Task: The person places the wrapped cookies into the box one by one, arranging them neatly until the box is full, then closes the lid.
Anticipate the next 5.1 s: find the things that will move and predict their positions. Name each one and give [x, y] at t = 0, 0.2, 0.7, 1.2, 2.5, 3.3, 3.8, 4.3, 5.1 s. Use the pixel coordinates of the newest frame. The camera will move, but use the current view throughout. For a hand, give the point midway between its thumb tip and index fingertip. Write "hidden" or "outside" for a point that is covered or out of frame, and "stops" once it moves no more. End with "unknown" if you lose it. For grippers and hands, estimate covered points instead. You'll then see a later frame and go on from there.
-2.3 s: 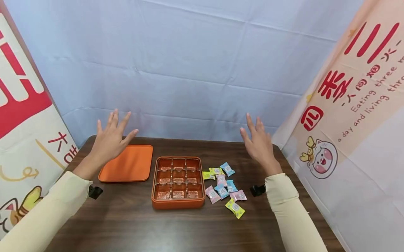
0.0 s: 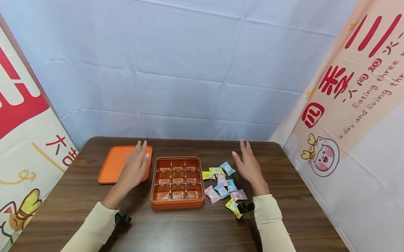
left hand: [153, 147] [156, 150] [158, 156] [161, 164] [163, 170] stops
right hand: [241, 145] [242, 148] [240, 152] [235, 157] [233, 164] [232, 168] [233, 167] [234, 167] [238, 167]

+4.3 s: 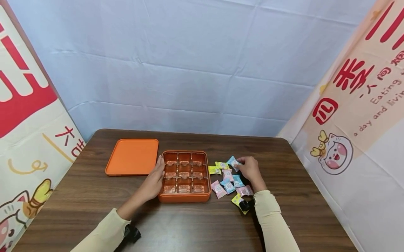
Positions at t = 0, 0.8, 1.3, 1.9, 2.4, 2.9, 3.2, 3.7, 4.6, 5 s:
blue wrapped cookie: [234, 163] [237, 163] [237, 162] [235, 160] [231, 156] [222, 154] [217, 153] [210, 152] [203, 153] [202, 154]
right hand: [240, 163] [244, 163] [244, 161] [243, 158] [240, 154] [230, 153] [225, 152] [218, 149] [211, 150] [210, 152]

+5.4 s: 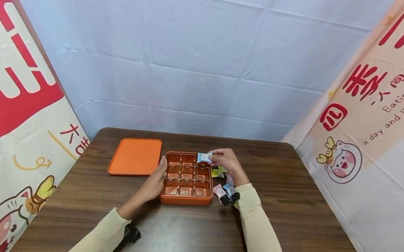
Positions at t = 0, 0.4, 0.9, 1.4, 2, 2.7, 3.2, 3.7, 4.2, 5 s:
right hand: [213, 155] [213, 155] [212, 156] [212, 156] [211, 157] [210, 157] [212, 156] [217, 154] [220, 154] [231, 161]

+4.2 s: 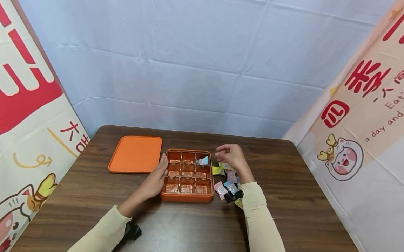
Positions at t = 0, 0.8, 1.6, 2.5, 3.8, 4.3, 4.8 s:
right hand: [221, 152] [231, 159] [234, 163] [232, 165] [232, 168] [233, 166] [235, 165]

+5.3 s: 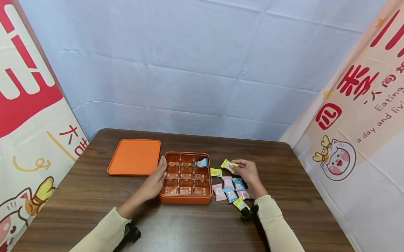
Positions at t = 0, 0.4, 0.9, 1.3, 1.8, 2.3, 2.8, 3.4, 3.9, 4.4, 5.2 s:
yellow wrapped cookie: [229, 166] [228, 166] [225, 165] [223, 167] [220, 166] [216, 168] [211, 169] [208, 170] [205, 171] [203, 172] [199, 175]
right hand: [235, 164] [235, 165] [233, 163] [231, 164] [228, 164] [225, 165] [220, 166] [217, 167] [214, 167] [212, 167] [210, 167]

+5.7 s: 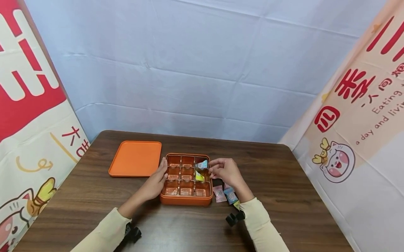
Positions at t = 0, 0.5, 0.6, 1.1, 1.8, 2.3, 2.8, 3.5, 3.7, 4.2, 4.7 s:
right hand: [214, 166] [221, 165] [222, 166] [221, 172] [220, 175] [221, 175] [221, 175] [221, 173] [221, 171] [223, 170] [226, 168]

